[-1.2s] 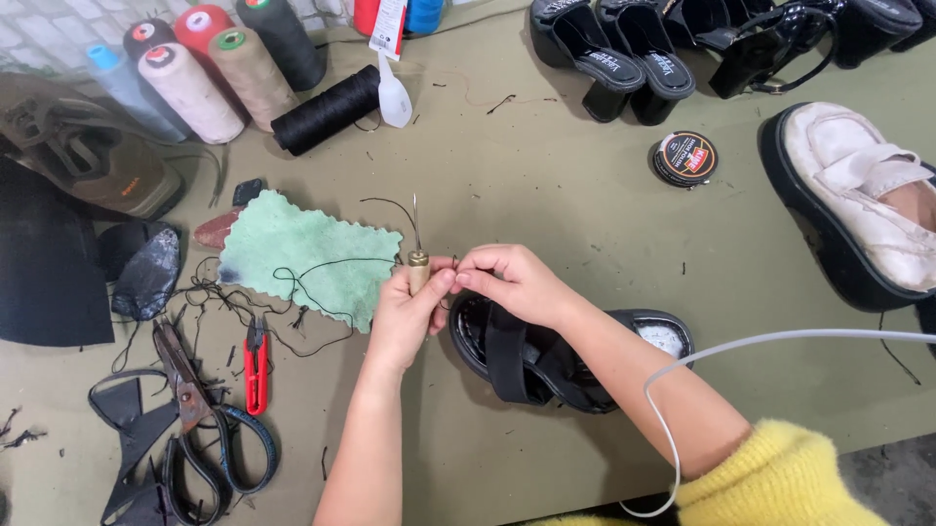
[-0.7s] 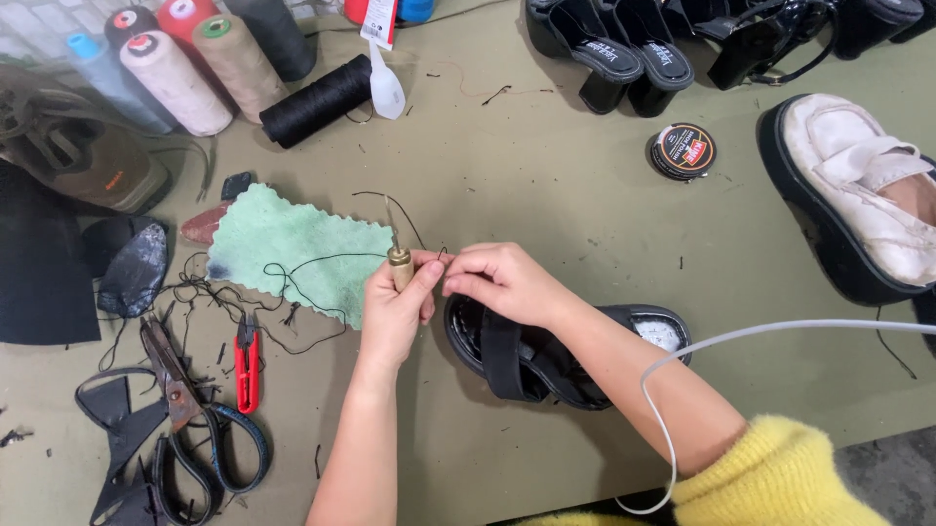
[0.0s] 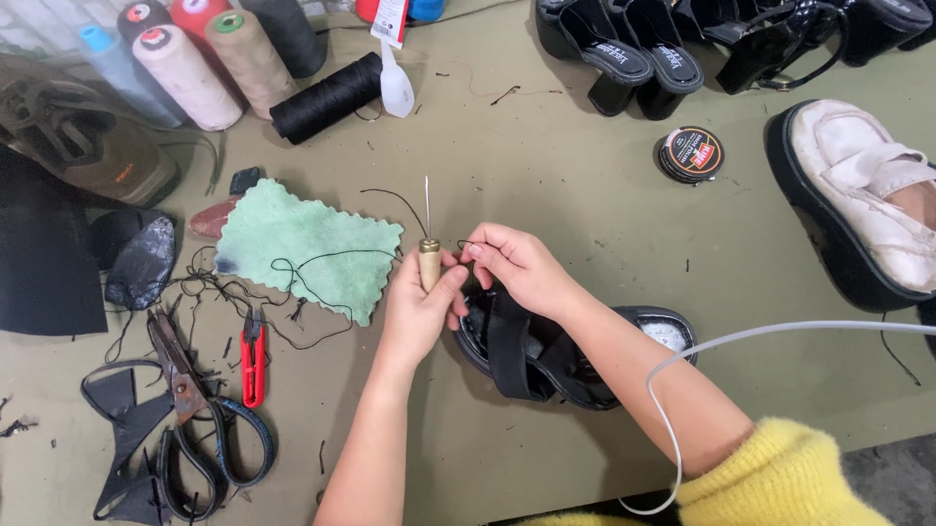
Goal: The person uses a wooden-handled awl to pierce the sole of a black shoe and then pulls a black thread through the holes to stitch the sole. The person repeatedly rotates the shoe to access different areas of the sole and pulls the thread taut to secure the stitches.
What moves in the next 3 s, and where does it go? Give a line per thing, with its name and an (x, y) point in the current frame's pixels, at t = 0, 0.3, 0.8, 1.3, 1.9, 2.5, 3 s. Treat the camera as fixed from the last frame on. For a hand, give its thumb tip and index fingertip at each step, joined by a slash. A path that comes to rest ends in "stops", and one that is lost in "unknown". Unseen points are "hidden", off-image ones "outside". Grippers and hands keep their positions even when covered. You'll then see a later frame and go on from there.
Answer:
wooden-handled awl: (429, 253) (423, 251) (473, 284) (462, 279) (422, 259) (371, 247) (409, 231)
black stitching thread: (462, 248) (464, 253) (470, 246) (461, 242) (460, 272) (469, 272) (463, 284)
left hand: (462, 266)/(453, 263) (452, 268)/(448, 263) (462, 271)/(472, 266) (472, 295)/(472, 296) (453, 276)/(453, 277) (404, 254)/(408, 260) (443, 235)/(444, 253)
right hand: (474, 245)/(466, 265) (478, 239)/(466, 257) (480, 243)/(473, 254) (475, 250)/(471, 241) (459, 301)/(468, 297) (613, 177)/(612, 206) (666, 327)/(657, 349)

